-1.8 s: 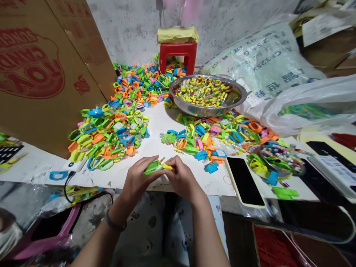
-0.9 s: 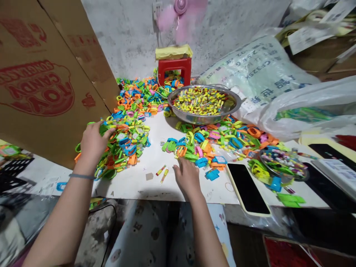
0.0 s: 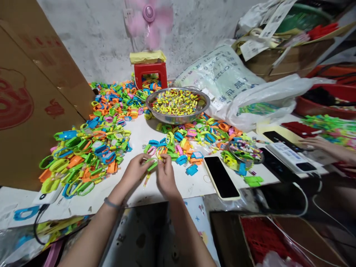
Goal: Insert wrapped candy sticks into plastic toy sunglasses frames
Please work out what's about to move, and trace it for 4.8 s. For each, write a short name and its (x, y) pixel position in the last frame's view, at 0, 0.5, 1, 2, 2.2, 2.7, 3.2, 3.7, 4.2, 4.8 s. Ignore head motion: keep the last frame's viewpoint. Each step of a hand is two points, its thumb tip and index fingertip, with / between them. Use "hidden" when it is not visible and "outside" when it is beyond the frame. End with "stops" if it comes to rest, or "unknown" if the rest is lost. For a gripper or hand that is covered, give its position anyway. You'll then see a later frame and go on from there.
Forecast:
green plastic toy frame: (151, 163) (141, 180) (130, 174) (129, 183) (129, 184) (124, 187) (122, 181) (122, 181) (126, 185) (83, 150)
yellow wrapped candy stick: (160, 158) (147, 171) (144, 174) (143, 181) (145, 178) (144, 185) (142, 178) (143, 176) (141, 182) hidden
left hand: (154, 159)/(152, 159) (139, 173)/(139, 166) (138, 175)/(134, 167) (142, 186)/(138, 171) (143, 187)/(139, 172) (137, 185)/(136, 184) (135, 184)/(131, 173) (135, 184)/(130, 172) (136, 180)/(134, 185) (96, 145)/(89, 149)
right hand: (158, 161)/(157, 157) (141, 173)/(139, 170) (147, 172)/(143, 166) (146, 178)/(142, 178) (148, 176)/(145, 176) (138, 191)/(142, 189) (140, 180)/(139, 178) (141, 178)/(140, 177) (138, 185)/(143, 187) (147, 179)/(144, 176)

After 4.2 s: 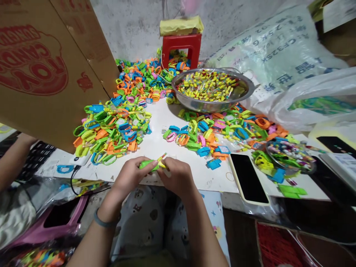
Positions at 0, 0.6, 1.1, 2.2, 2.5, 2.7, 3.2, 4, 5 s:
green plastic toy frame: (148, 165) (110, 123) hidden hidden hidden hidden hidden hidden hidden
pink plastic toy frame: (171, 136) (171, 136) (173, 135) (156, 159) (153, 163) (152, 167) (152, 168) (109, 131) hidden
yellow wrapped candy stick: hidden hidden hidden (164, 168) (168, 163) (168, 161) (167, 163) hidden hidden
left hand: (157, 162)/(154, 166) (122, 121)/(114, 124) (171, 141)/(173, 131) (162, 162)/(158, 152) (165, 168)/(160, 153) (165, 172)/(162, 156) (163, 173)/(161, 160) (123, 133)/(115, 131) (167, 133)/(167, 131)
right hand: (158, 167)/(163, 170) (164, 163)/(161, 159) (163, 163)/(163, 161) (168, 163)/(172, 162) (171, 161)/(175, 162) (170, 161)/(172, 161) (171, 163)/(166, 163) (157, 163)/(155, 154) (166, 155)/(164, 155)

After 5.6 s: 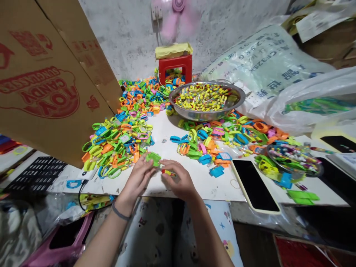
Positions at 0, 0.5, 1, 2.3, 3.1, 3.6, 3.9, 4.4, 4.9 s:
green plastic toy frame: (153, 159) (148, 171) (150, 170) (144, 176) hidden hidden hidden hidden hidden
yellow wrapped candy stick: (168, 173) (165, 171) (165, 168) (158, 180) hidden hidden hidden hidden hidden
left hand: (158, 160)/(155, 155) (161, 175)/(153, 163) (162, 173)/(154, 162) (153, 171)/(154, 169) (143, 150)/(142, 141) (127, 139)/(131, 137) (143, 132)/(138, 120) (179, 141)/(173, 134) (176, 144)/(176, 137)
right hand: (162, 174)/(160, 172) (165, 170)/(161, 167) (164, 171)/(168, 174) (154, 179)/(156, 180) (171, 172)/(172, 173) (188, 162)/(194, 153) (217, 158)/(226, 153) (190, 158)/(193, 149) (188, 146)/(190, 144)

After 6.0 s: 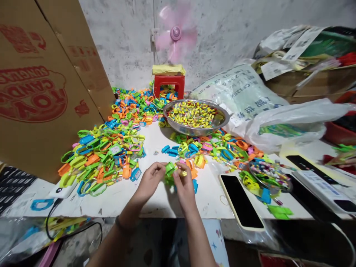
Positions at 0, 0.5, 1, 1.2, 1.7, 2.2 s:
green plastic toy frame: (170, 173) (153, 181) (146, 183) (145, 189) (140, 193) (130, 198)
yellow wrapped candy stick: (183, 174) (169, 190) (165, 186) (159, 188) (152, 191) (146, 201)
left hand: (166, 166)/(165, 171) (162, 185)/(156, 171) (154, 188)/(149, 175) (154, 195)/(149, 181) (149, 195)/(145, 185) (141, 196)/(137, 200)
right hand: (174, 171)/(175, 166) (159, 186)/(158, 187) (166, 183)/(162, 183) (162, 186)/(159, 188) (157, 189)/(150, 190) (142, 202)/(142, 203)

